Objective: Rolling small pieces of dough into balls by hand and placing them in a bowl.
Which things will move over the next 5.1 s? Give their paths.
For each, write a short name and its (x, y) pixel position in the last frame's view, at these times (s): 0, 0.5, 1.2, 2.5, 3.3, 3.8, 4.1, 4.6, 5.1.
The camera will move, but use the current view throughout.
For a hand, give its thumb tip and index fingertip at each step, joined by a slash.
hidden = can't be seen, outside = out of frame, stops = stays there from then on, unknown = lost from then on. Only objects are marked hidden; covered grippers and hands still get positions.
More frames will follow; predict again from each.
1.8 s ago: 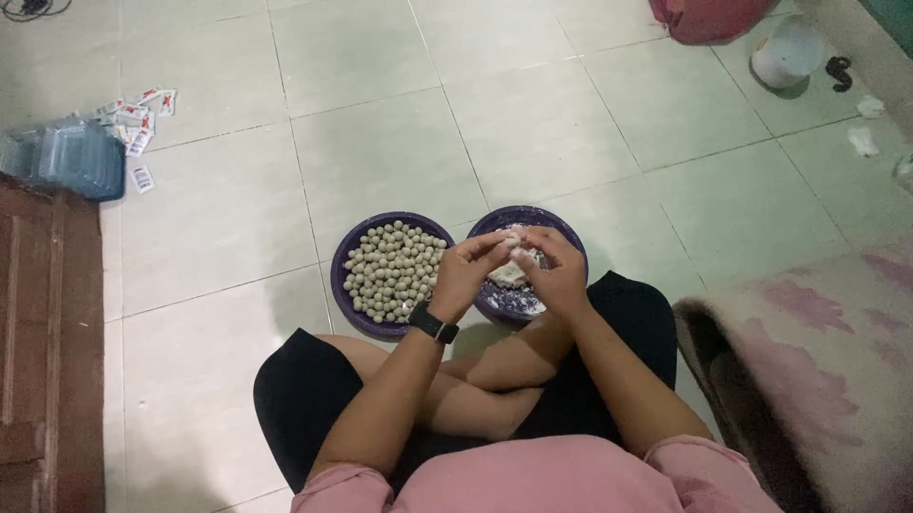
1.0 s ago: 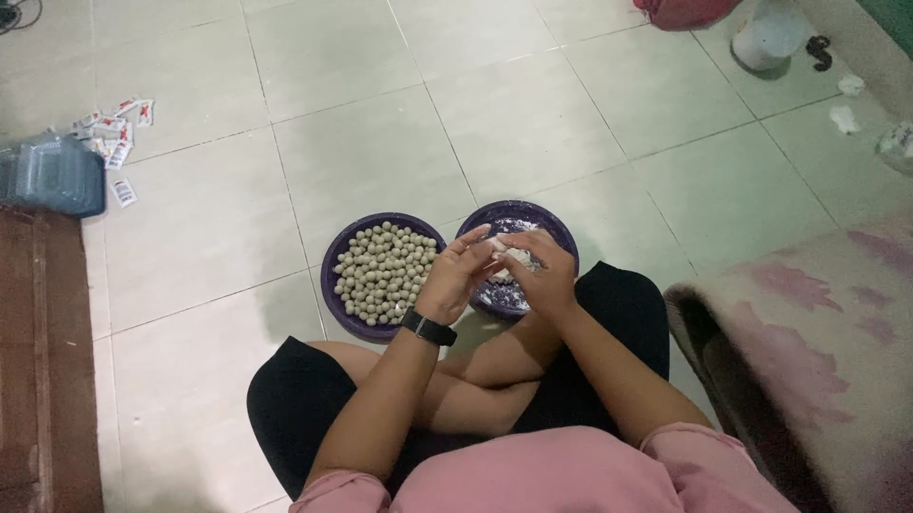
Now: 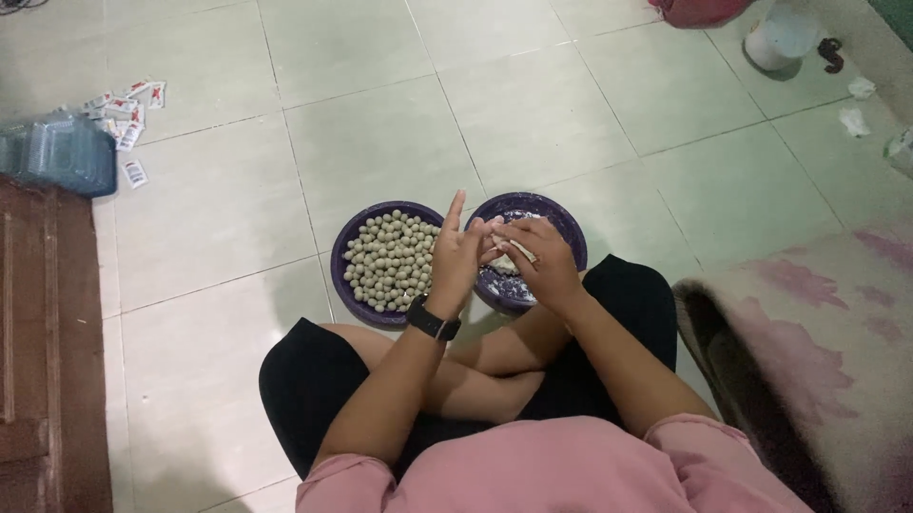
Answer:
small piece of pale dough: (496, 239) (462, 265) hidden hidden hidden (479, 270) (475, 266) (494, 262) hidden
left hand: (479, 221)/(457, 196) (438, 213)/(461, 190) (459, 205)/(451, 182) (461, 220)/(470, 196) (462, 228)/(439, 199) (439, 242)/(418, 203) (448, 247)/(418, 196) (472, 231)/(449, 200) (461, 223)/(455, 196)
right hand: (502, 244)/(497, 229) (465, 266)/(470, 259) (507, 204)/(487, 148) (499, 232)/(477, 175) (511, 228)/(497, 172) (497, 232)/(477, 182) (499, 254)/(481, 185) (514, 226)/(497, 167) (520, 222)/(495, 159)

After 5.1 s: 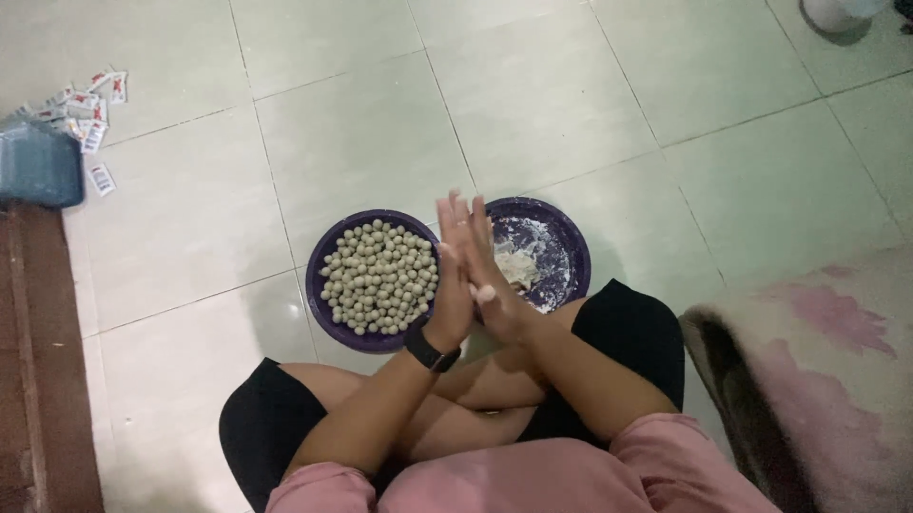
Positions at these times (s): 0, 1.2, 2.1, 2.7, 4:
small piece of pale dough: hidden (494, 289) (480, 288) (476, 295) (481, 284)
left hand: (453, 242)/(448, 202) (448, 252)/(434, 191) (430, 290)/(408, 215) (432, 294)/(418, 208) (437, 288)/(423, 204)
right hand: (516, 253)/(489, 170) (517, 241)/(487, 177) (513, 259)/(501, 176) (515, 296)/(499, 198) (509, 265)/(492, 186)

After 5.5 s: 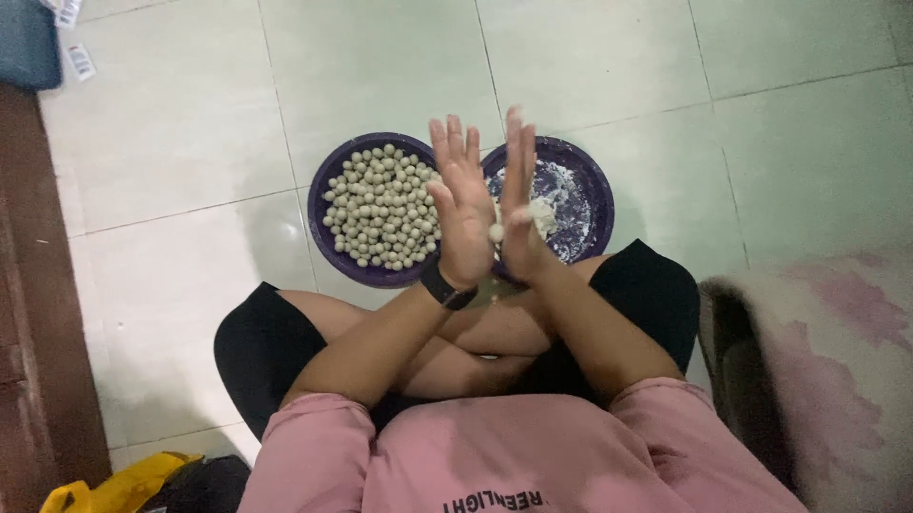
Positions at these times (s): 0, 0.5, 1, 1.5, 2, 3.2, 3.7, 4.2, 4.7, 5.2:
small piece of pale dough: (496, 232) (503, 228) (499, 227) (493, 241) (513, 227) (502, 220) (485, 204) (437, 172) hidden hidden
left hand: (435, 194)/(435, 123) (477, 233)/(463, 129) (456, 201)/(470, 120) (451, 210)/(469, 126) (464, 217)/(492, 130) (454, 211)/(475, 121) (431, 187)/(458, 112) (381, 128)/(409, 98) (352, 126)/(377, 101) (448, 135)/(434, 118)
right hand: (518, 220)/(523, 114) (528, 234)/(516, 122) (536, 256)/(519, 132) (553, 254)/(536, 131) (569, 211)/(559, 97) (558, 218)/(539, 107) (525, 160)/(509, 85) (444, 116)/(447, 84) (421, 102)/(426, 77) (532, 132)/(534, 127)

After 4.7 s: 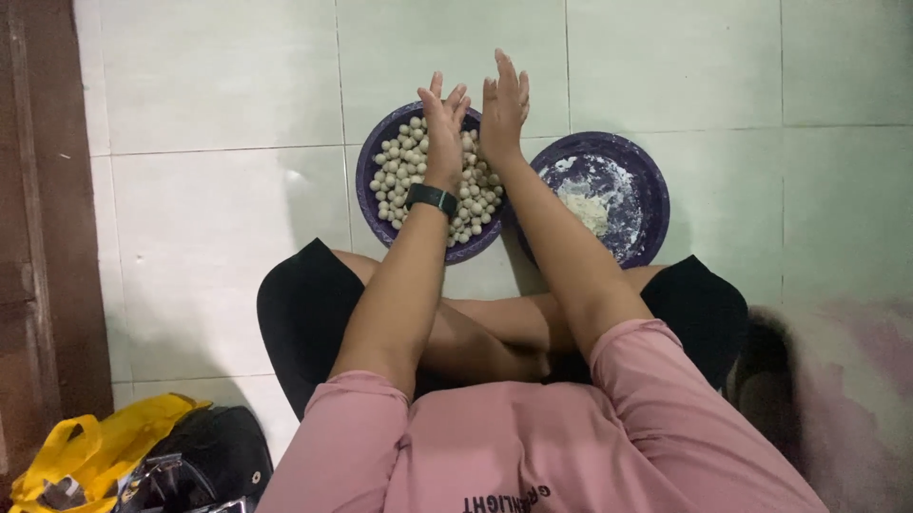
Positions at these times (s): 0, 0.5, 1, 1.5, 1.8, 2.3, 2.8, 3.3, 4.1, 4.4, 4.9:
small piece of pale dough: hidden hidden hidden hidden hidden hidden (571, 205) (572, 202) (624, 159) (645, 161) (651, 145)
left hand: (418, 98)/(440, 74) (515, 126)/(502, 105) (550, 207)/(542, 204) (560, 212)/(554, 212) (558, 211)/(555, 210) (555, 205)/(555, 212) (562, 205)/(555, 205) (566, 205)/(565, 202) (619, 178)/(621, 150) (648, 167)/(651, 148) (638, 143)/(635, 126)
right hand: (487, 83)/(496, 56) (602, 137)/(605, 133) (580, 211)/(577, 194) (576, 209)/(580, 200) (575, 212)/(579, 208) (579, 212)/(583, 213) (580, 212)/(583, 212) (583, 212)/(583, 208) (630, 160)/(622, 163) (647, 163)/(647, 167) (647, 154)/(665, 130)

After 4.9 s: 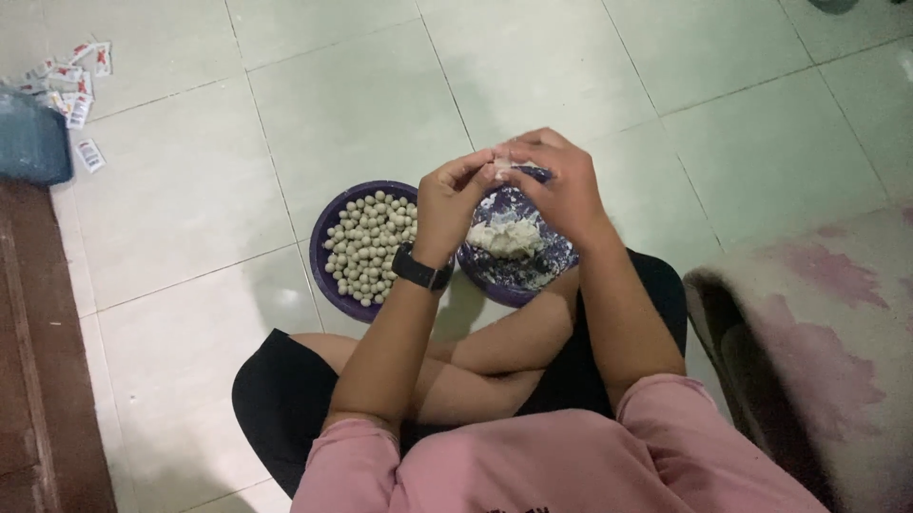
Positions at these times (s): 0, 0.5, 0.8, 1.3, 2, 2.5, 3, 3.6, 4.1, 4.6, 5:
small piece of pale dough: (502, 167) (508, 157) (469, 198) hidden hidden hidden hidden hidden hidden hidden hidden
left hand: (493, 168)/(491, 154) (485, 150)/(487, 147) (451, 139)/(472, 120) (499, 159)/(493, 120) (423, 216)/(407, 165) (432, 237)/(399, 182) (404, 234)/(408, 181) (430, 246)/(412, 194) (479, 227)/(418, 181) (427, 208)/(389, 150) (428, 200)/(398, 151)
right hand: (497, 175)/(501, 153) (511, 162)/(519, 145) (469, 205)/(481, 186) (531, 154)/(522, 94) (503, 228)/(473, 143) (465, 248)/(440, 174) (471, 238)/(452, 162) (499, 211)/(458, 141) (509, 245)/(466, 154) (503, 260)/(460, 171) (515, 275)/(467, 176)

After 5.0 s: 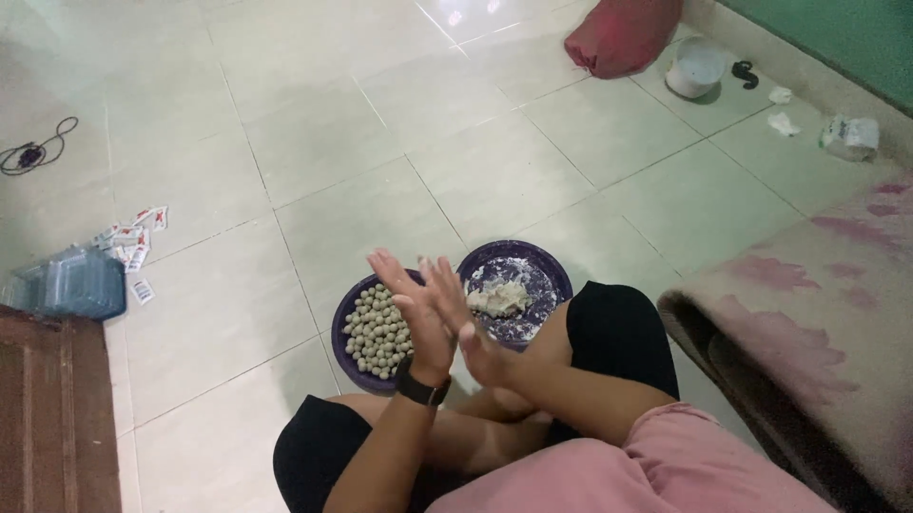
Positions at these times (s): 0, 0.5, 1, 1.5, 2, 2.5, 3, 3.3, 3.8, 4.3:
small piece of pale dough: hidden hidden hidden (439, 330) (440, 333) (440, 335) (448, 323) (447, 322) (440, 337) (454, 315)
left hand: (404, 292)/(377, 260) (425, 301)/(415, 257) (394, 302)/(376, 265) (396, 297)/(373, 265) (427, 303)/(392, 265) (411, 300)/(382, 264) (411, 313)/(390, 270) (409, 323)/(388, 269) (394, 318)/(376, 268) (425, 296)/(410, 254)
right hand: (477, 328)/(428, 261) (469, 273)/(435, 221) (463, 310)/(418, 253) (446, 320)/(413, 260) (458, 321)/(423, 255) (454, 323)/(423, 257) (475, 302)/(443, 230) (478, 305)/(437, 237) (457, 305)/(431, 250) (472, 280)/(452, 220)

